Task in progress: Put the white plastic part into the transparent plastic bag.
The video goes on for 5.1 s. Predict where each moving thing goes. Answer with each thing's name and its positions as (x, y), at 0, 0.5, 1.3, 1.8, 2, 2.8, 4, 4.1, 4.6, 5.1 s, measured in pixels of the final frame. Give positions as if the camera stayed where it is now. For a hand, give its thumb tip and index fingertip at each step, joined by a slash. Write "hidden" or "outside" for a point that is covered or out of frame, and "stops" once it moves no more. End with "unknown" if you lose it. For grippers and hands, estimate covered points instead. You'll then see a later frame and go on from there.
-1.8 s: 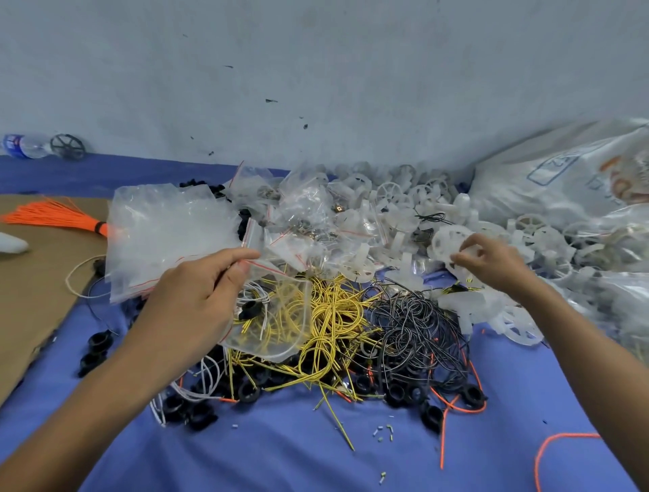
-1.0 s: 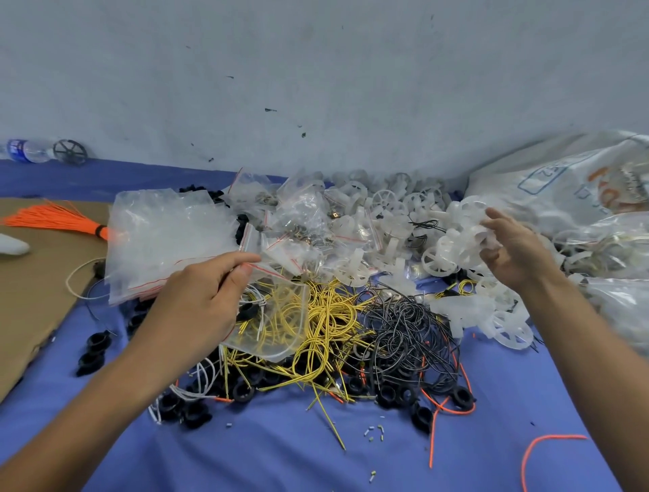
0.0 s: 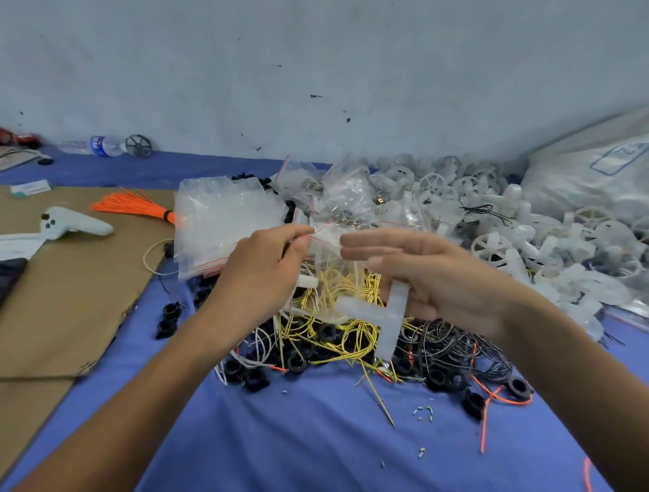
clear zip bag with red seal: (324, 282) (316, 281) (271, 228) (269, 236) (270, 233) (277, 242) (273, 247) (275, 247) (296, 231) (319, 328)
white plastic spoked wheel: (330, 284) (308, 291) (257, 273) (252, 275) (253, 274) (251, 290) (257, 294) (258, 298) (271, 287) (297, 368)
white plastic spoked wheel: (383, 317) (336, 284) (274, 235) (262, 227) (262, 226) (266, 239) hidden hidden hidden hidden
small clear packet of metal parts: hidden hidden hidden hidden (372, 215) (371, 239) (298, 216) (290, 220) (309, 277) (332, 361)
left hand: (305, 235)/(316, 227) (305, 227)/(318, 222) (246, 125)/(246, 131) (244, 141)/(246, 151) (246, 142)/(247, 151) (250, 154)/(251, 163) (259, 159)/(258, 164) (267, 189)/(260, 167) (213, 193)/(219, 191) (262, 258)/(274, 251)
right hand: (367, 267)/(343, 243) (337, 243)/(324, 224) (330, 132)/(328, 143) (348, 241)/(342, 244) (384, 175)/(374, 180) (396, 225)/(391, 234) (310, 195)/(314, 202) (314, 176)/(315, 188) (362, 152)/(354, 153) (371, 246)/(388, 269)

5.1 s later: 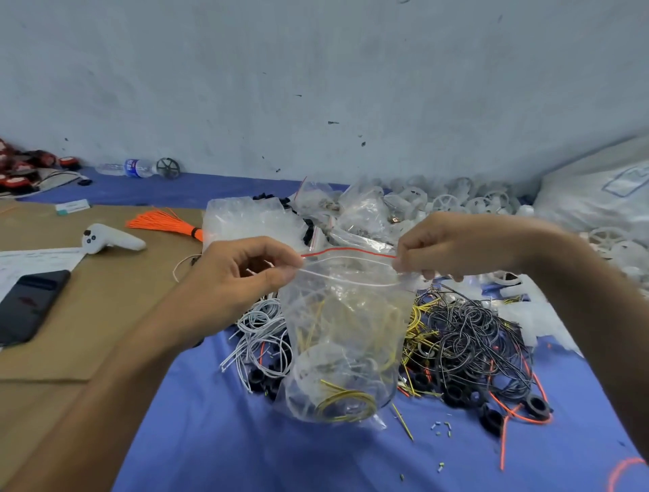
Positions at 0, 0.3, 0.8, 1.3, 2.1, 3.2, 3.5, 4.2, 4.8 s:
clear zip bag with red seal: (345, 337) (343, 340) (339, 344) (335, 336) (330, 342) (328, 341) (329, 347) stops
white plastic spoked wheel: (324, 373) (323, 373) (314, 379) (310, 369) (306, 374) stops
small clear packet of metal parts: (357, 367) (356, 367) (351, 364) (346, 368) (341, 371) (344, 368) (342, 367) (338, 371) (332, 373)
left hand: (296, 272)/(305, 265) (293, 272)/(296, 248) (282, 277)/(283, 251) (286, 264)/(289, 245) (290, 279)/(293, 251) (297, 278)/(297, 278) (310, 288)/(310, 288) (327, 294)/(321, 291) (319, 292)/(316, 291)
right hand: (392, 263)/(407, 283) (324, 250)/(320, 242) (301, 290)/(309, 280) (343, 286)/(341, 274) (323, 280)/(328, 283) (349, 290)/(344, 275) (329, 292)/(332, 286) (324, 296)/(334, 291) (347, 288)/(352, 287)

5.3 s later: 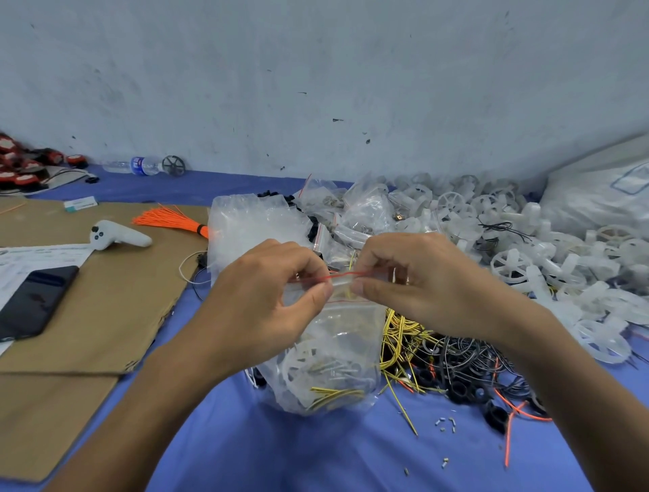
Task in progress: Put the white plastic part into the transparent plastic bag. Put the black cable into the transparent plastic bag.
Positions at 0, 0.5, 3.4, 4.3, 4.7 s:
left hand: (330, 286)/(325, 288) (342, 285)/(339, 282) unknown

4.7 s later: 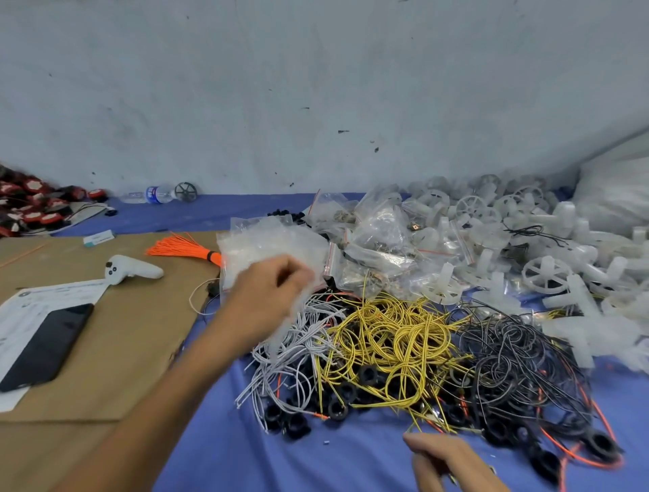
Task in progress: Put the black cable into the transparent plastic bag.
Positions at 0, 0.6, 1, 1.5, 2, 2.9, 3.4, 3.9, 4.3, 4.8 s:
clear zip bag with white seal: hidden (364, 377) (359, 353) (361, 363) (332, 349) (362, 349) (380, 345) (359, 326) (321, 253) (239, 267)
coiled yellow cable: hidden hidden hidden hidden (421, 382) (490, 371) (440, 333) (391, 295) (352, 266) (231, 343)

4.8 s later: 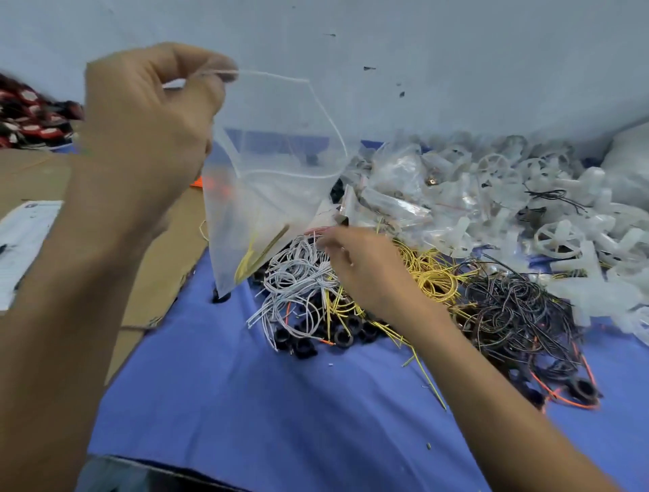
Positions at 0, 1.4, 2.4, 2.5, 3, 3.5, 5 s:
clear zip bag with white seal: (272, 178) (272, 206) (296, 207) (306, 212) (375, 247) (317, 256) (364, 256)
coiled yellow cable: (259, 254) (260, 275) (272, 271) (279, 273) (271, 275) (262, 278) hidden
coiled white cable: hidden (308, 292) (421, 221) (420, 220) (371, 279) hidden (360, 252)
left hand: (215, 67)/(240, 65) (228, 124)/(245, 117) (257, 137)/(276, 135) (271, 143)/(289, 140) (369, 229)/(377, 214) (387, 264)/(400, 246) (341, 212)/(355, 211)
right hand: (335, 244)/(320, 238) (304, 328)/(307, 318) (447, 200)/(425, 202) (450, 198)/(425, 200) (369, 240)/(359, 254) unknown

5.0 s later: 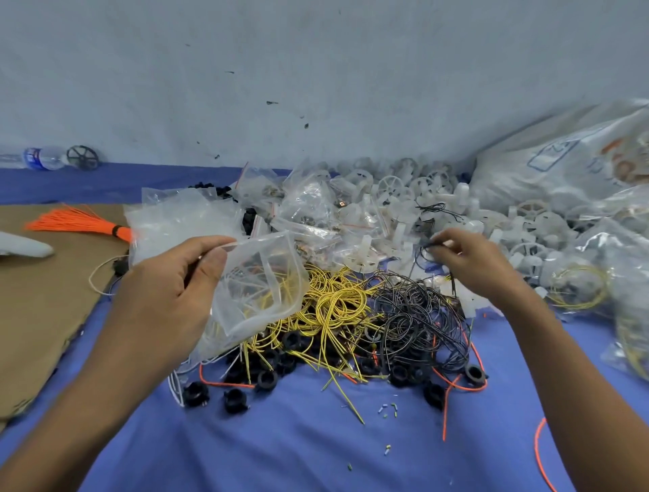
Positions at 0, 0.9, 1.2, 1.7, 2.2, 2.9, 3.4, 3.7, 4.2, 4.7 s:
clear zip bag with white seal: (253, 292) (258, 312) (218, 285) (224, 285) (239, 287) (245, 289) (250, 276) (239, 277) (232, 283) (236, 285)
coiled white cable: (248, 289) (212, 312) (201, 319) (202, 315) (213, 311) (231, 304) hidden hidden hidden hidden
coiled black cable: (431, 259) (289, 276) (214, 286) (221, 294) (226, 294) (228, 290) (234, 292) hidden hidden hidden
black plastic ring: (266, 380) (266, 380) (266, 380) (272, 380) (236, 280) hidden hidden hidden hidden hidden
white plastic spoked wheel: hidden hidden hidden hidden hidden (406, 252) (376, 220) (260, 255) (213, 310) (215, 310)
left hand: (221, 252)/(241, 248) (249, 272)/(269, 254) (196, 230)/(218, 224) (193, 230)/(217, 225) (206, 243)/(226, 232) (219, 255)/(239, 236) (224, 225)/(242, 221) (216, 217)/(235, 215) (199, 217)/(218, 209) (205, 225)/(227, 220)
right hand: (430, 247)/(427, 245) (232, 284)/(207, 288) (228, 267)/(216, 251) (277, 381)/(274, 370) (251, 298)/(236, 265) (407, 251)/(398, 247) (399, 199)/(387, 189) (293, 231)/(277, 218) (372, 215)/(361, 212) (383, 226)/(394, 236)

